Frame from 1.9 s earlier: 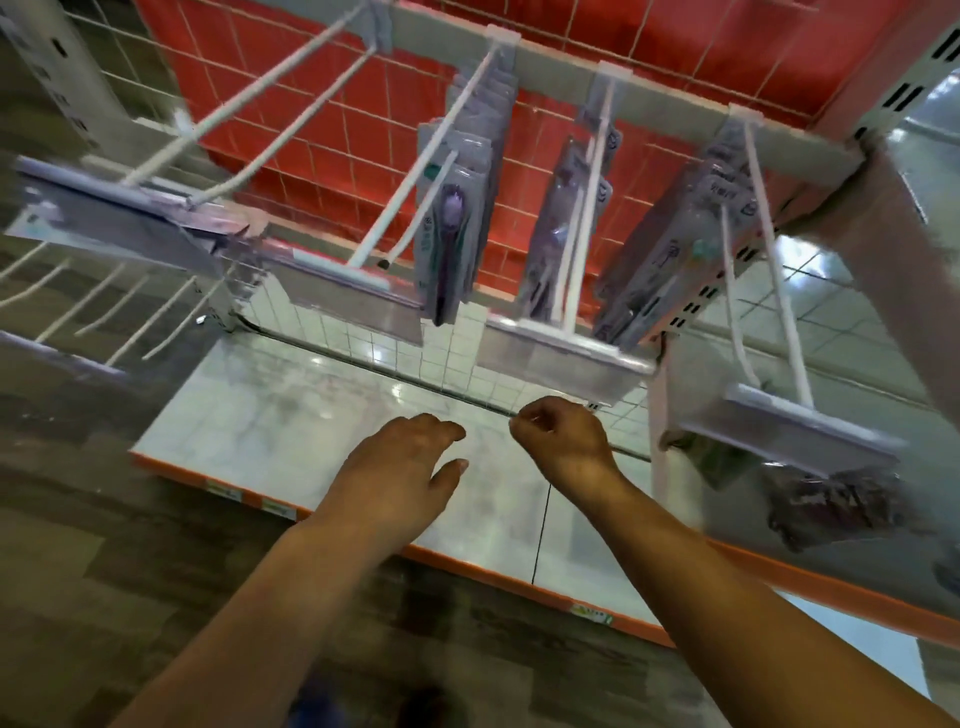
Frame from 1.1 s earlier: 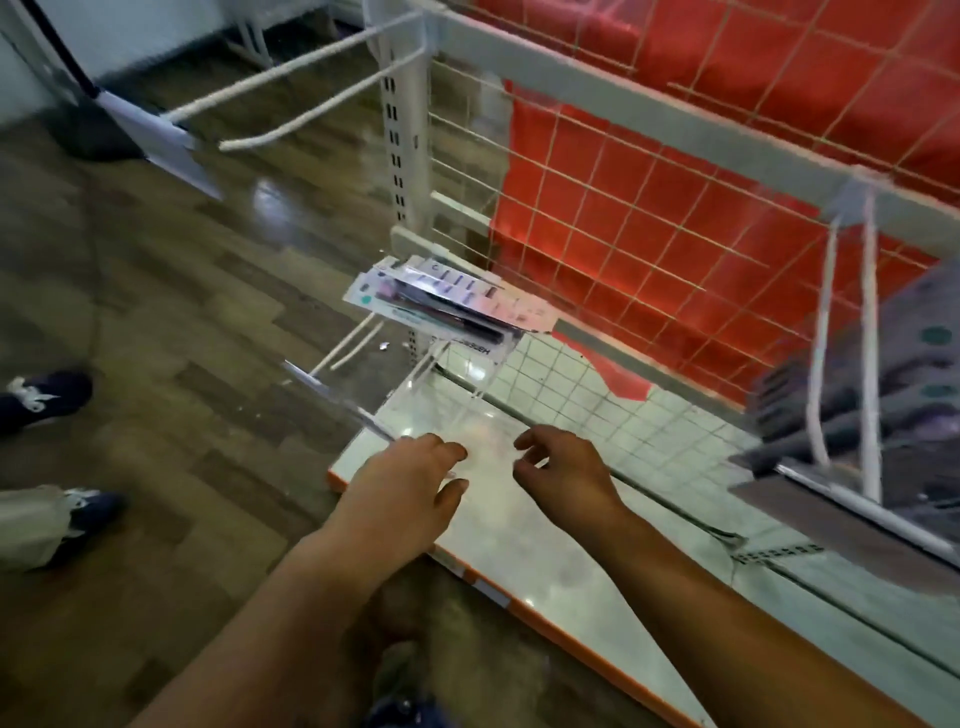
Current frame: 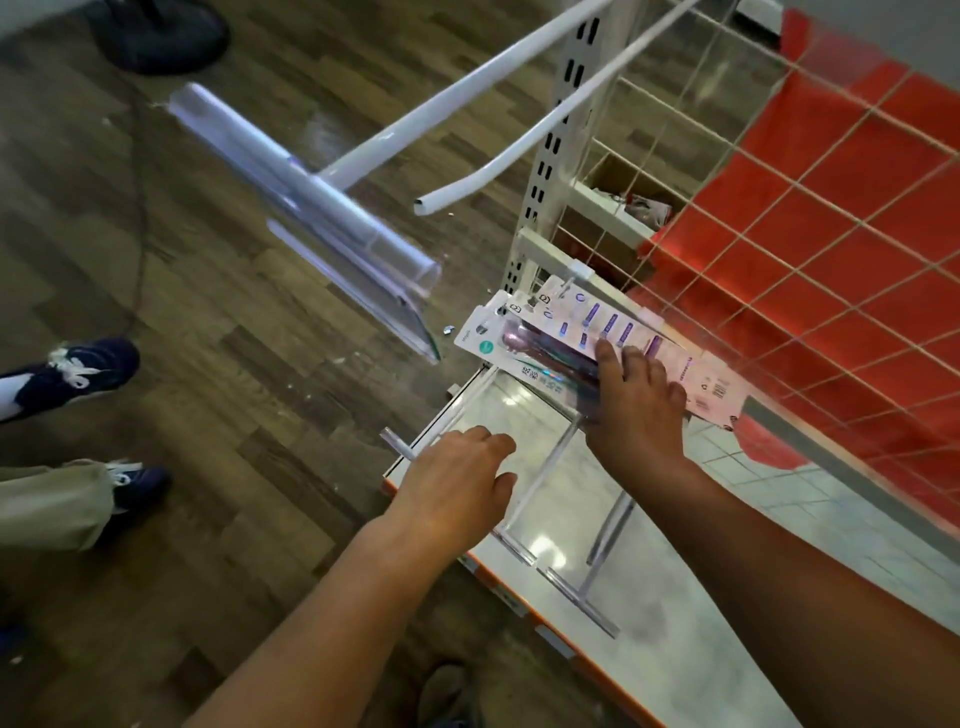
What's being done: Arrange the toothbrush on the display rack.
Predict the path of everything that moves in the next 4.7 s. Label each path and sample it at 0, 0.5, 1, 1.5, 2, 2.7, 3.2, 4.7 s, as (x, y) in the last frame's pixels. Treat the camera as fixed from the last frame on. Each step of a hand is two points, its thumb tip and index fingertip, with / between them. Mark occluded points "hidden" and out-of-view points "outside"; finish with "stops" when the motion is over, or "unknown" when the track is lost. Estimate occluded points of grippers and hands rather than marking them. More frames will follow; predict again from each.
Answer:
pink and black toothbrush in white pack: (543, 359) (529, 382) (550, 399) (611, 410) outside hidden hidden hidden
pink and black toothbrush in white pack: hidden hidden hidden (534, 384) (567, 410) stops
left hand: (522, 454)/(523, 418) (527, 454)/(528, 418) (532, 478)/(534, 435) (607, 512)/(612, 451) unknown
right hand: (585, 410)/(604, 330) (555, 426)/(581, 372) (574, 441)/(591, 404) (660, 507)/(692, 458) unknown

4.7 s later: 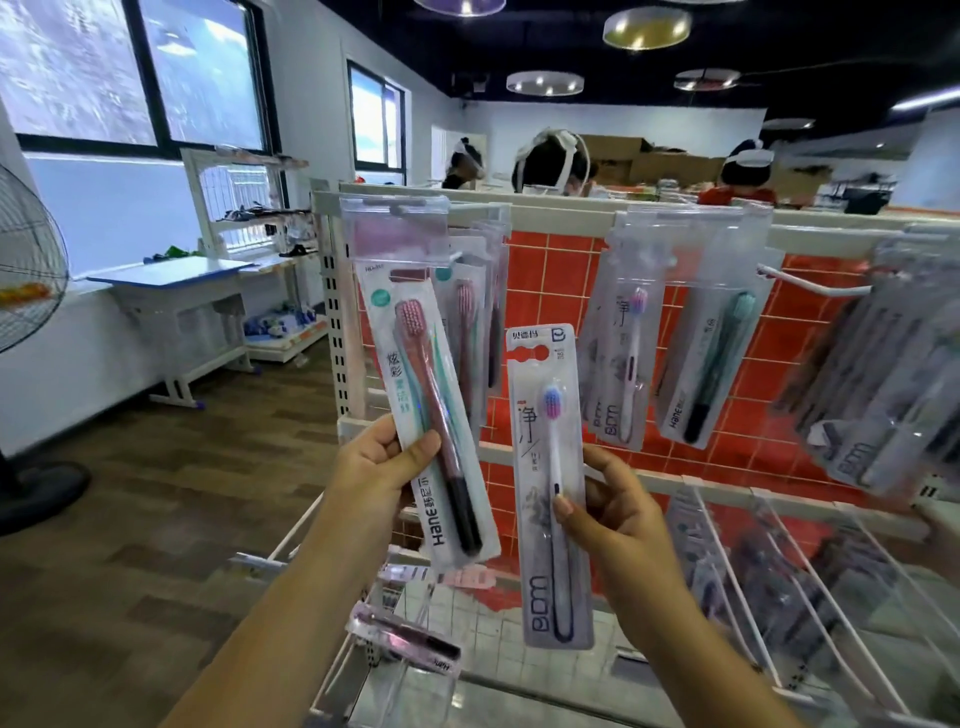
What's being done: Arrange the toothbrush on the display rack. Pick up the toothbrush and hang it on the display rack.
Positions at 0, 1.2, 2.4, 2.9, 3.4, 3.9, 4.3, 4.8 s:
pink and black toothbrush in white pack: (426, 417) (463, 351) stops
blue and white toothbrush in BOM pack: (549, 486) (545, 484) (547, 499) (616, 486) (758, 511) (947, 541) outside outside
left hand: (439, 438)/(447, 412) (461, 373)/(464, 363) (443, 432)/(441, 412) (534, 459)/(533, 427) (617, 503)/(614, 476) (762, 536)/(746, 509) (802, 568)/(778, 529) (840, 679)/(817, 643)
right hand: (548, 498)/(556, 455) (537, 490)/(544, 445) (558, 494)/(559, 453) (628, 483)/(628, 445) (767, 510)/(772, 471) (955, 546)/outside outside outside

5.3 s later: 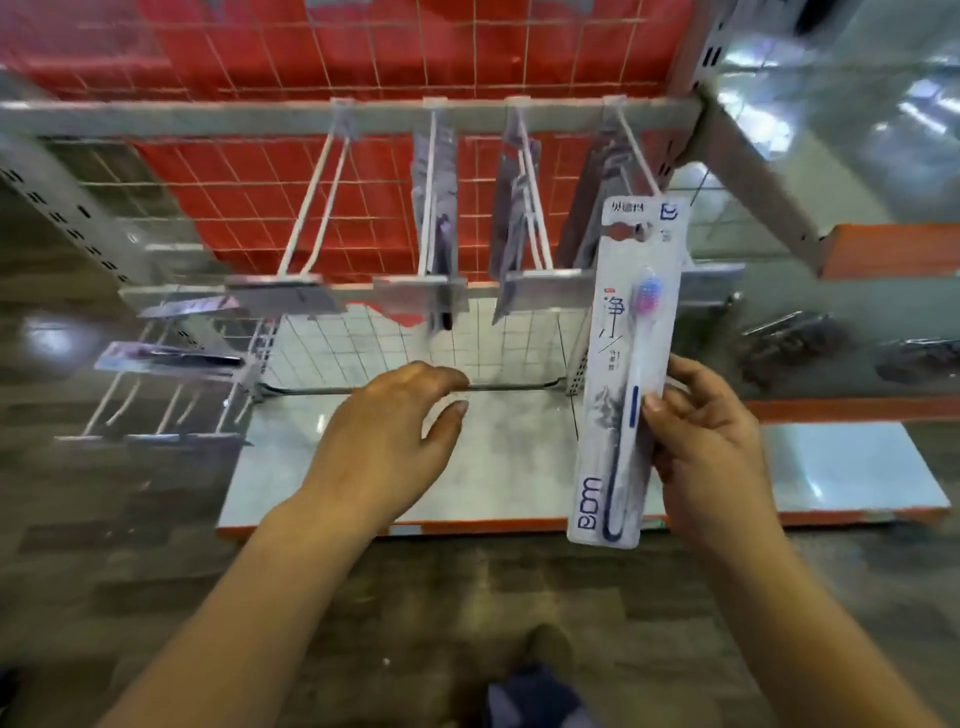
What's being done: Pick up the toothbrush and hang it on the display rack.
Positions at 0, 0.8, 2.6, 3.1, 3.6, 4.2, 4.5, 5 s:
blue and white toothbrush in BOM pack: (627, 371) (548, 456) hidden hidden (506, 238) (506, 238) hidden hidden
left hand: (465, 388)/(473, 359) (485, 455)/(490, 432) (501, 327)/(506, 307) (493, 322)/(494, 297) (436, 340)/(442, 314) (230, 441)/(234, 409) (179, 439)/(179, 410) (135, 404)/(138, 386)
right hand: (634, 396)/(633, 362) (555, 452)/(547, 439) unknown

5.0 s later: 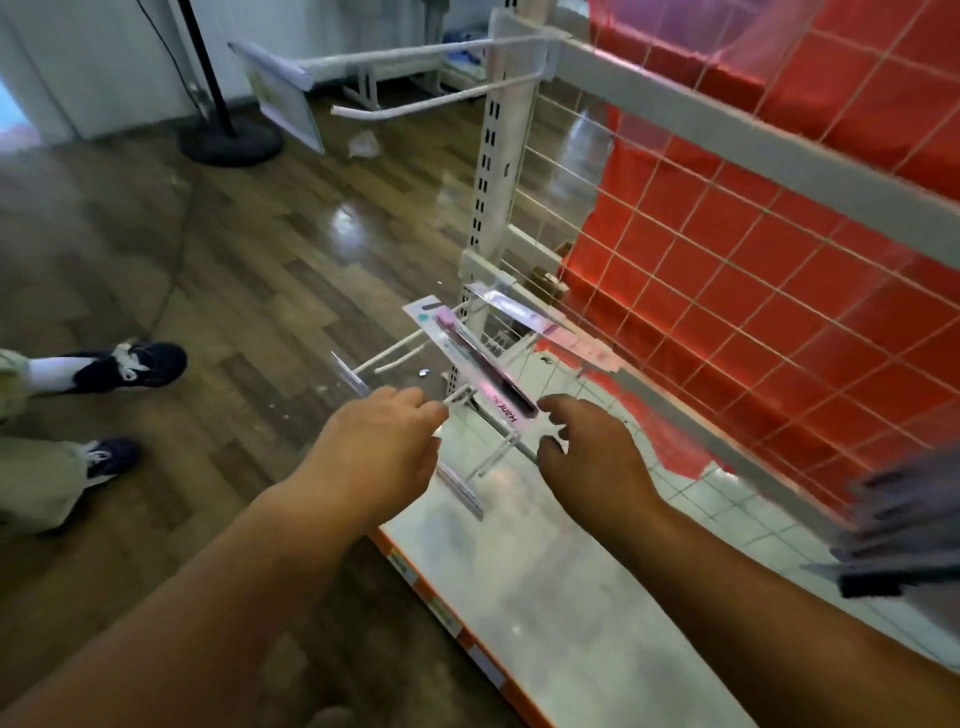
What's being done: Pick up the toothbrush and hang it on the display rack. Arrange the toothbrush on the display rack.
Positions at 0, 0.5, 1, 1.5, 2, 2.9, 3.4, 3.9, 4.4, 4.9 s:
pink and black toothbrush in white pack: (483, 369) (464, 349) (469, 368) (475, 387) (443, 337) (400, 343) (413, 347) (443, 333) (387, 316) hidden
yellow and white toothbrush in BOM pack: (543, 326) (543, 326) (543, 326) (543, 326) (543, 326) (546, 328) (542, 309) (510, 322) (496, 317) hidden
left hand: (451, 422)/(460, 395) (395, 369)/(410, 361) (400, 367)/(421, 353) (418, 369)/(437, 355) (446, 344)/(441, 332) (409, 353)/(406, 338) (418, 352)/(411, 336) (432, 357)/(434, 333) (369, 417)/(378, 356) unknown
right hand: (537, 430)/(528, 390) (487, 359)/(517, 322) (494, 384)/(494, 380) (479, 393)/(496, 378) (429, 369)/(435, 349) (523, 355)/(553, 318) (517, 340)/(531, 329) (468, 331)/(486, 320) (402, 401)/(443, 338) unknown

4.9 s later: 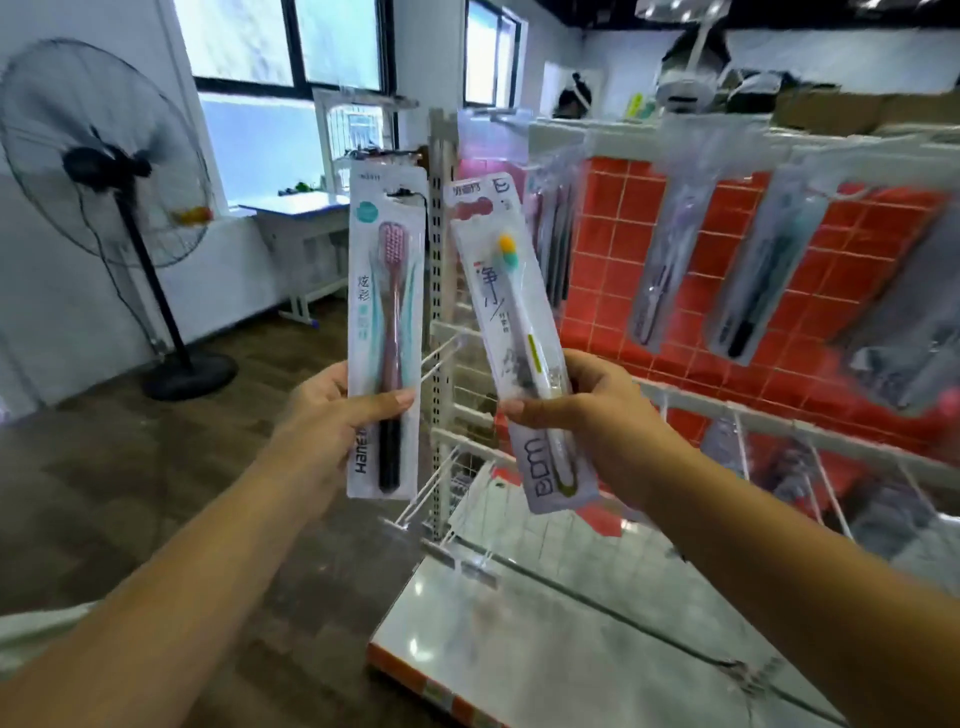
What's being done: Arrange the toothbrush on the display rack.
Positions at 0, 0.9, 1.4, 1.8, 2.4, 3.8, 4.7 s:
pink and black toothbrush in white pack: (386, 333) (513, 259) (642, 285) (756, 342) (710, 386) (721, 436) (708, 387)
yellow and white toothbrush in BOM pack: (522, 342) (676, 257) (861, 309) outside outside outside outside
left hand: (417, 400)/(412, 373) (537, 319)/(543, 290) (668, 356)/(658, 323) (787, 414)/(771, 376) (729, 448)/(725, 418) (751, 497)/(730, 462) (731, 431)/(717, 409)
right hand: (501, 411)/(504, 367) (623, 316)/(638, 276) (798, 373)/(813, 336) (917, 451)/(918, 403) outside outside outside

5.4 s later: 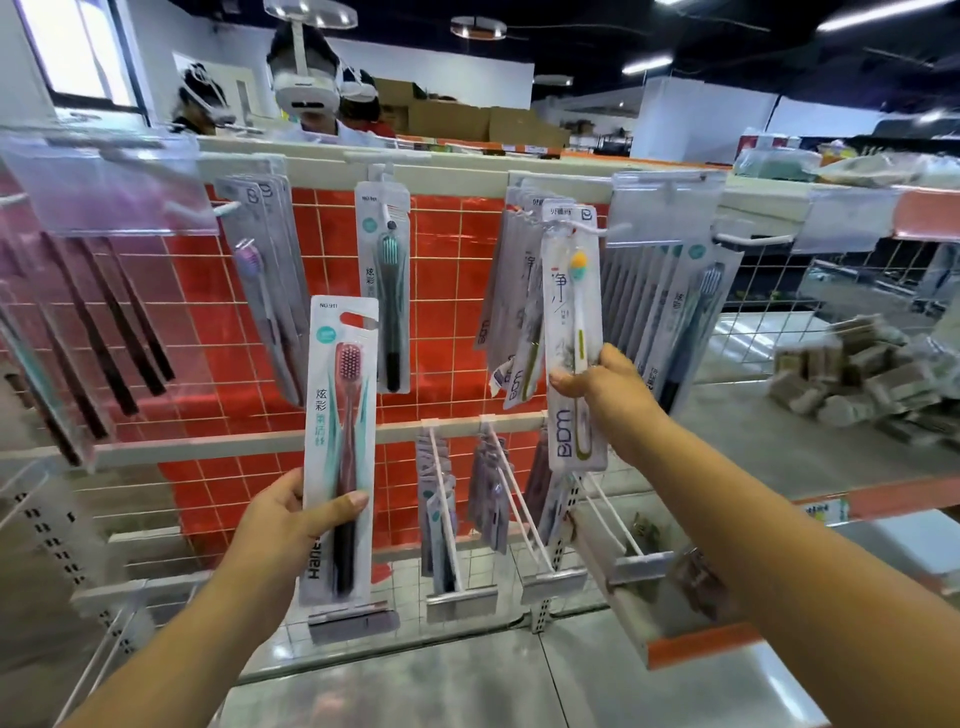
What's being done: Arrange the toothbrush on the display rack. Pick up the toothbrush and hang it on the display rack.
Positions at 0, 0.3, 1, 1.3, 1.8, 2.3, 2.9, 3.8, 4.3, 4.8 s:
pink and black toothbrush in white pack: (339, 450) (339, 438) (291, 466) (262, 505) (170, 604) (23, 555) outside outside outside (29, 359)
yellow and white toothbrush in BOM pack: (574, 336) (556, 327) (548, 317) stops
left hand: (369, 495)/(359, 469) (368, 482)/(361, 457) (328, 520)/(315, 485) (305, 575)/(295, 526) (232, 684)/(231, 619) (73, 630)/(84, 575) outside outside outside (43, 401)/(52, 383)
right hand: (547, 372)/(561, 360) (527, 361)/(544, 353) (503, 491)/(513, 445) (464, 531)/(469, 475) (390, 616)/(405, 553) (259, 587)/(286, 526) (76, 586)/(126, 525) (152, 545)/(192, 499) (120, 533)/(156, 491) (80, 537)/(120, 505)

